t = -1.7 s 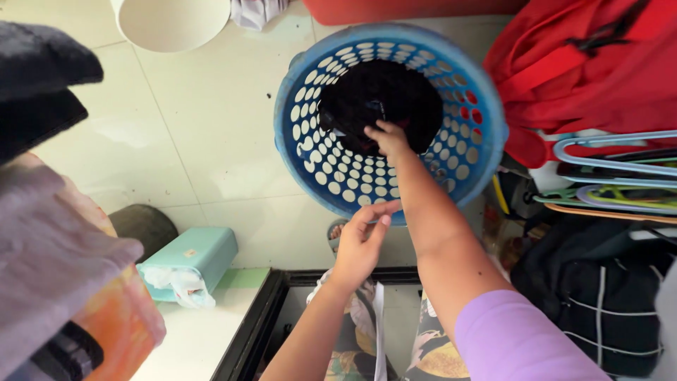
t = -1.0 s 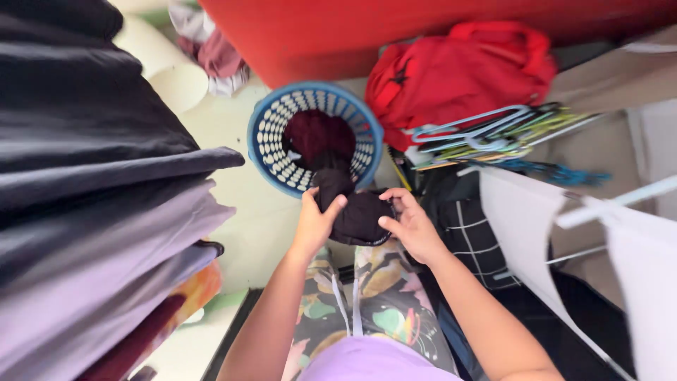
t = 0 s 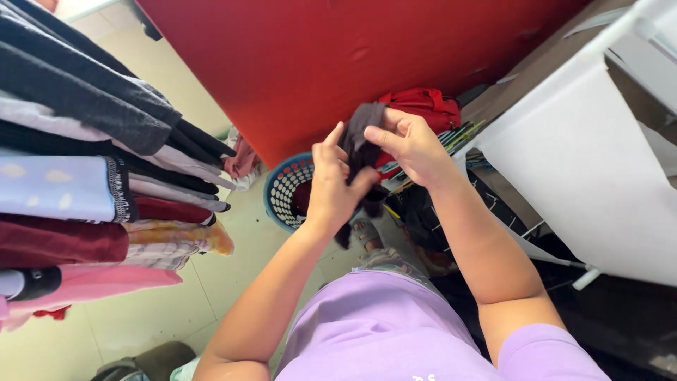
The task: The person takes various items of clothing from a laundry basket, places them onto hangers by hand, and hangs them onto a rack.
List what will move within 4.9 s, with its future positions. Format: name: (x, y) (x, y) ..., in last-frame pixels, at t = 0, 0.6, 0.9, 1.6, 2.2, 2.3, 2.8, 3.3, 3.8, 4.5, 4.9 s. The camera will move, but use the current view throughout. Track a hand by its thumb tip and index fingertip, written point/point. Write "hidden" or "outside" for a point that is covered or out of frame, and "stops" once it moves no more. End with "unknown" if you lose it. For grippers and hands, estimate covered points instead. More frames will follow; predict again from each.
black T-shirt: (362, 153) (355, 196) (347, 193) (351, 165) (352, 177) (349, 178) (311, 195) (305, 195) (318, 201) (334, 193) (318, 199)
light blue plastic hanger: (450, 140) (450, 140) (450, 140) (411, 103) (419, 95) (415, 85) (298, 60) (189, 127) hidden (208, 227) hidden
left hand: (377, 177)/(342, 125) (349, 153)/(353, 144) (337, 136)/(317, 139) (357, 164)/(363, 159) (338, 161)/(343, 154) (331, 162)/(340, 155) (259, 169)/(261, 167) (262, 166)/(286, 148) (285, 182)/(308, 167) (281, 198)/(278, 202) (282, 178)/(278, 180)
right hand: (373, 131)/(360, 117) (356, 183)/(362, 174) (369, 182)/(362, 180) (389, 166)/(390, 169) (399, 168)/(405, 158) (400, 167)/(404, 160) (390, 170)/(377, 156) (372, 168)/(344, 153) (330, 188)/(326, 181) (386, 146)/(362, 140) (336, 185)/(315, 166)

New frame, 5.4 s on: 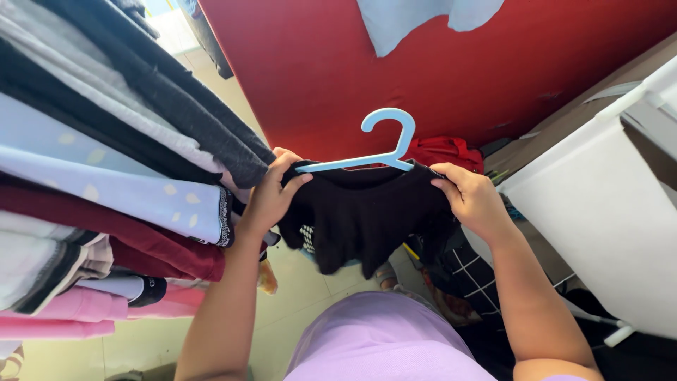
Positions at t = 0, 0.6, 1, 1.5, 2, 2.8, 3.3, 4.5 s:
black T-shirt: (358, 217) (378, 201) (271, 124) outside (197, 113) stops
light blue plastic hanger: (379, 157) (345, 112) outside hidden hidden hidden hidden hidden
maroon T-shirt: (337, 229) (337, 229) (337, 229) (337, 229) (337, 229) (337, 229) (338, 230) (368, 215)
left hand: (312, 173)/(305, 166) (346, 136)/(293, 83) outside outside (333, 203)/(324, 182) (359, 256)/(355, 254) (339, 253)/(342, 252) (303, 191)/(325, 169)
right hand: (436, 181)/(435, 170) (408, 178)/(390, 158) outside outside (347, 205)/(333, 190) (365, 257)/(362, 254) (342, 246)/(344, 237) (394, 221)/(381, 230)

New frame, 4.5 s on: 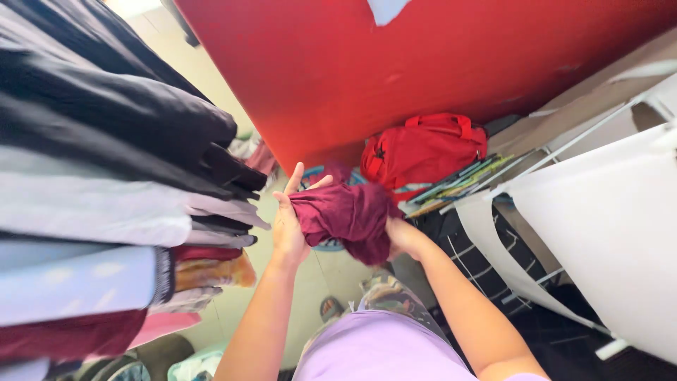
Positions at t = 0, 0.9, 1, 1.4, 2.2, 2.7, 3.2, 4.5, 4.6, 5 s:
maroon T-shirt: (344, 215) (364, 214) (363, 209) (338, 246) (363, 220) (364, 164) (378, 159) (315, 240) (307, 242) (309, 231)
light blue plastic hanger: hidden hidden hidden hidden hidden (447, 188) (459, 185) (334, 176) (324, 188) (296, 187)
left hand: (271, 191)/(300, 163) (344, 194)/(345, 169) (341, 186)/(348, 165) (338, 187)/(315, 185) (326, 205)/(337, 206) (399, 169)/(406, 159) (392, 172)/(401, 158) (296, 212)/(303, 192) (280, 221)/(286, 206) (251, 219)/(254, 206)
right hand: (378, 213)/(365, 219) (360, 192)/(380, 160) (375, 184)/(401, 168) (362, 229)/(375, 228) (418, 231)/(409, 209) (430, 194)/(435, 190) (441, 196)/(452, 191) (320, 218)/(318, 206) (334, 206)/(340, 191) (370, 176)/(372, 171)

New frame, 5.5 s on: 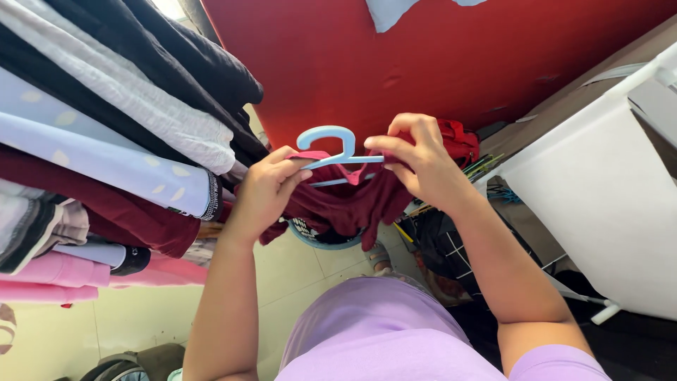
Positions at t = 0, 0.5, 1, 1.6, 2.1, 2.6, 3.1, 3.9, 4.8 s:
maroon T-shirt: (349, 201) (358, 199) (379, 175) outside (216, 82) stops
light blue plastic hanger: (336, 159) (362, 128) (357, 30) hidden hidden hidden hidden hidden hidden
black garment with white print: (323, 233) (323, 233) (323, 233) (323, 233) (323, 233) (323, 233) (323, 233) (334, 213) (339, 201)
left hand: (308, 174)/(316, 156) (295, 134)/(291, 122) (360, 80)/outside outside (276, 107)/(204, 69) (341, 243)/(341, 238) (345, 225)/(346, 224) (336, 249)/(325, 233) (322, 185)/(321, 182)
right hand: (387, 166)/(376, 144) (425, 160)/(422, 152) (426, 95)/(430, 82) unknown

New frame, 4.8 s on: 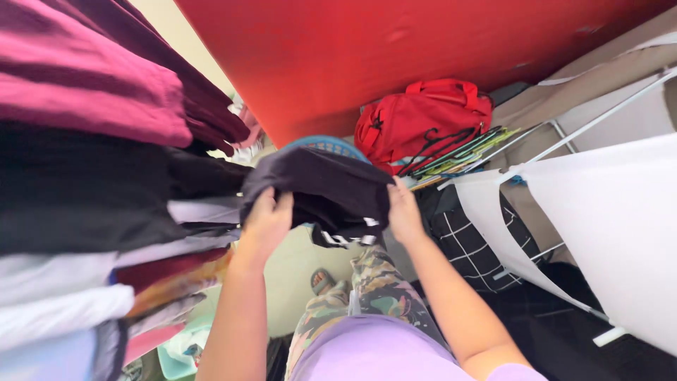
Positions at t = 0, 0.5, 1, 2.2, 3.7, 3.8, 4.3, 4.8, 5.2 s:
black garment with white print: (323, 196) (352, 172) (360, 189) (373, 219) (375, 200) (377, 193) (392, 149) (364, 174) (355, 192)
black plastic hanger: (436, 148) (436, 148) (436, 148) (436, 148) (436, 148) (436, 148) (447, 146) (416, 129) (376, 187)
left hand: (299, 191)/(300, 183) (329, 177)/(319, 157) (348, 175)/(353, 153) (340, 178)/(362, 184) (340, 179)/(357, 169) (340, 181)/(355, 163) (378, 163)/(394, 144) (331, 168)/(341, 142) (339, 176)/(357, 163)
right hand: (387, 189)/(379, 184) (396, 176)/(395, 168) (381, 231)/(391, 179) (411, 178)/(405, 163) (412, 172)/(406, 170) (412, 168)/(407, 166) (406, 156)/(418, 148) (420, 159)/(429, 152) (406, 202)/(400, 192)

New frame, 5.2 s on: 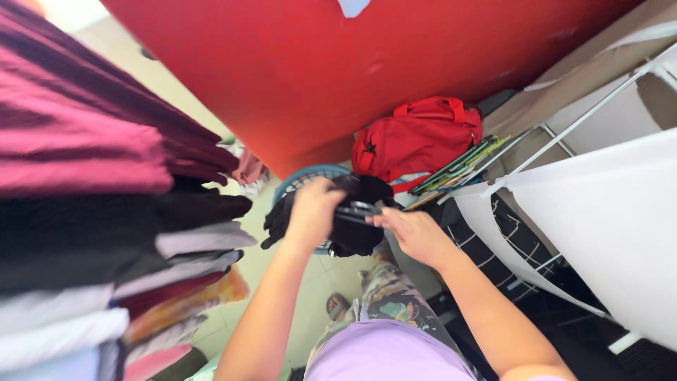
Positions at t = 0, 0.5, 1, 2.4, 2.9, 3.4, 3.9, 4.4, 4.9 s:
black garment with white print: (344, 217) (322, 236) (300, 252) (365, 232) (235, 71) (127, 127) (163, 168) stops
black plastic hanger: (358, 212) (333, 186) (270, 225) (371, 101) hidden hidden hidden hidden hidden
left hand: (325, 204)/(340, 190) (274, 239)/(283, 219) (233, 258)/(250, 227) (303, 162)/(236, 92) unknown
right hand: (388, 223)/(381, 214) (339, 214)/(335, 202) (367, 231)/(362, 219) (429, 205)/(434, 199) unknown

